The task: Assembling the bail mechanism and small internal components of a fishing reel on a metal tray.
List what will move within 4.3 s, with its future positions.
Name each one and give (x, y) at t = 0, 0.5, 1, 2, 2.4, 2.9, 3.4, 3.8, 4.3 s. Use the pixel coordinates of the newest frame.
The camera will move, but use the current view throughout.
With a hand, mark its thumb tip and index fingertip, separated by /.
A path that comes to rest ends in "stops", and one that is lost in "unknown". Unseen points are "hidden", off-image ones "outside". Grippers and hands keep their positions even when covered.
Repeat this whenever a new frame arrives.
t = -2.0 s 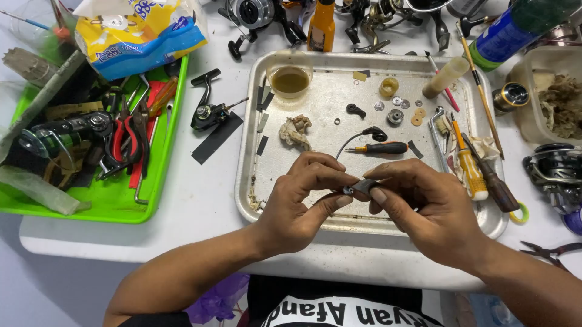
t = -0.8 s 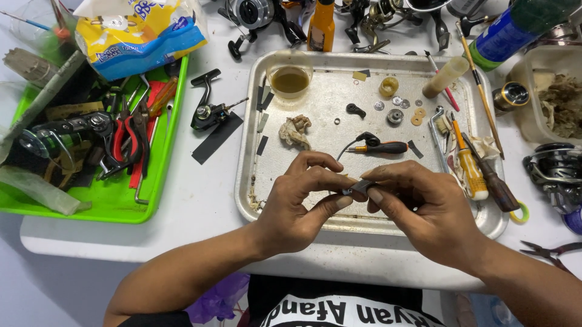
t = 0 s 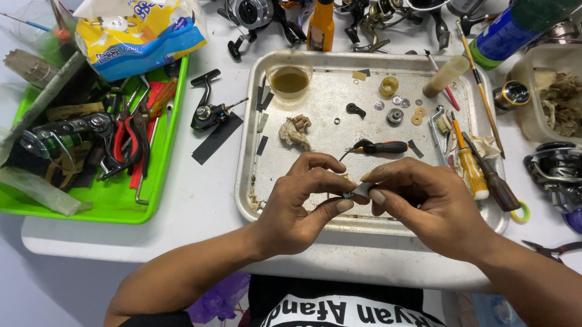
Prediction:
curved bail wire assembly: (341, 159) (339, 160) (341, 160) (331, 158) (328, 158) (333, 160) (344, 165) (346, 164) (342, 161)
right hand: (375, 198)/(366, 184) (374, 198)/(368, 178) (374, 198)/(367, 180) (386, 208)/(370, 193) (379, 203)/(369, 191) (380, 202)/(370, 192) (384, 190)/(384, 181) (375, 199)/(374, 186) (375, 200)/(373, 188)

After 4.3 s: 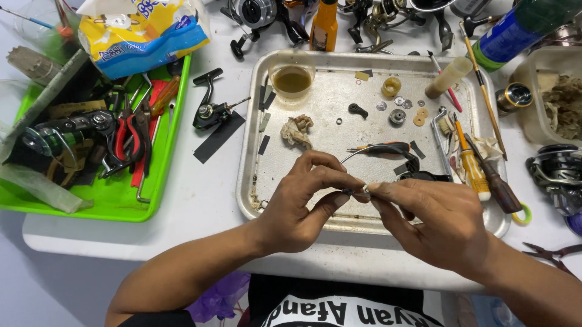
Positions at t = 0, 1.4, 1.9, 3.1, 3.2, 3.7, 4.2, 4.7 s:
curved bail wire assembly: (345, 161) (334, 155) (344, 164) (343, 164) (343, 164) (343, 164) (315, 121) (271, 102)
flat grey metal blade: (363, 191) (367, 194) (368, 195) (366, 201) (366, 201) (367, 201) (374, 168) (324, 137)
left hand: (345, 196)/(361, 185) (348, 197)/(360, 183) (346, 199)/(358, 183) (347, 199)/(360, 186) (347, 198)/(360, 185) (347, 199)/(361, 185) (318, 163)/(321, 150) (285, 136)/(282, 121)
right hand: (377, 200)/(376, 188) (381, 198)/(378, 187) (380, 202)/(378, 189) (386, 217)/(379, 208) (385, 213)/(381, 207) (385, 212)/(383, 208) (395, 176)/(393, 173) (327, 137)/(330, 136)

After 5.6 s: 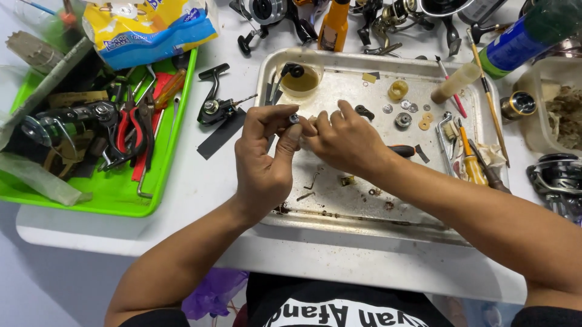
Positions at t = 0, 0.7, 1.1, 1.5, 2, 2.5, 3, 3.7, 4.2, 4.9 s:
curved bail wire assembly: (274, 96) (278, 96) (294, 102) (297, 102) (299, 102) (297, 102) (295, 103) (300, 115) (294, 101) (309, 118)
flat grey metal blade: hidden (379, 92) (505, 115) (500, 109) (497, 115) (493, 121) (495, 130) stops
small black and orange screwdriver: (397, 151) (397, 151) (397, 151) (397, 151) (397, 151) (397, 151) (397, 151) (385, 149) (353, 130) (360, 148)
crumpled stained tissue: (307, 133) (307, 133) (307, 133) (307, 133) (307, 133) (307, 133) (307, 133) (307, 133) (307, 133) (330, 146)
left hand: (296, 126)/(296, 110) (300, 134)/(297, 118) (313, 142)/(313, 127) (316, 142)/(314, 128) (316, 142)/(316, 128) (317, 143)/(315, 128) (317, 142)/(314, 130) (324, 146)/(324, 131) (295, 121)/(309, 120) (331, 153)/(329, 134)
right hand: (314, 133)/(316, 132) (375, 87)/(376, 87) (501, 98)/(507, 100) (486, 96)/(493, 92) (504, 91)/(514, 92) (490, 127)/(498, 134) (494, 131)/(511, 138) (382, 159)/(379, 143) (338, 137)/(341, 126) (339, 148)/(359, 145)

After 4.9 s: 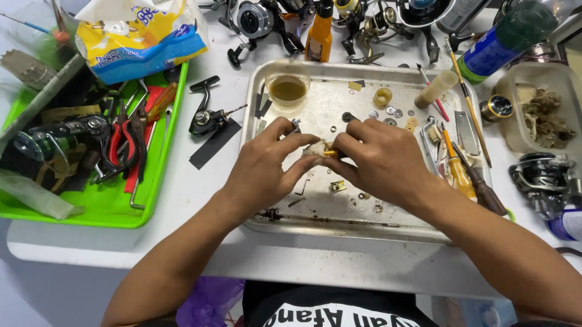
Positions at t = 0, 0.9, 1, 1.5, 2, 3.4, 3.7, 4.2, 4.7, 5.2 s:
curved bail wire assembly: (295, 126) (321, 148) (323, 149) (301, 131) hidden (310, 236) (306, 236) (294, 242) (288, 241) (290, 240)
small black and orange screwdriver: (340, 153) (387, 175) (387, 175) (396, 158) (398, 149) (417, 222) (409, 221) (398, 219) (393, 217) (402, 216)
crumpled stained tissue: (316, 153) (342, 171) (341, 171) (327, 148) (305, 139) (310, 142) stops
left hand: (317, 159)/(315, 141) (331, 171)/(332, 167) (334, 172)/(336, 165) (319, 153)/(317, 146) (304, 149)/(299, 130) (340, 214)/(350, 208) (340, 210)/(349, 207) (343, 211)/(351, 212) stops
right hand: (325, 155)/(344, 152) (360, 173)/(359, 166) (359, 174)/(356, 167) (367, 159)/(363, 150) (370, 148)/(368, 136) (384, 217)/(380, 202) (381, 218)/(376, 206) (379, 220)/(375, 210) (377, 218)/(373, 211) (375, 216)/(371, 214)

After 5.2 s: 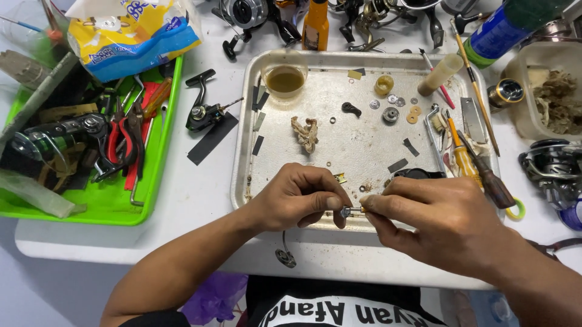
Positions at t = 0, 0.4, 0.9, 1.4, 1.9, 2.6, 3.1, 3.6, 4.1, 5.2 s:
left hand: (340, 201)/(348, 204) (339, 199)/(347, 204) (340, 198)/(346, 201) (338, 198)/(346, 201) (341, 201)/(349, 205) (339, 202)/(349, 205) (335, 197)/(345, 202) (339, 193)/(345, 197) (338, 189)/(343, 192) (341, 194)/(344, 198)

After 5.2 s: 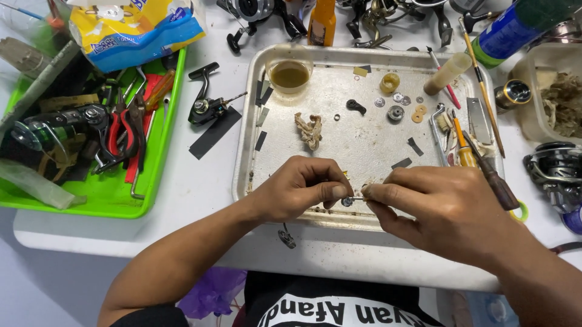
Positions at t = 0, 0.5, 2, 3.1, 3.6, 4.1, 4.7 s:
curved bail wire assembly: (285, 225) (282, 226) (290, 228) (292, 226) (292, 227) (296, 224) (297, 223)

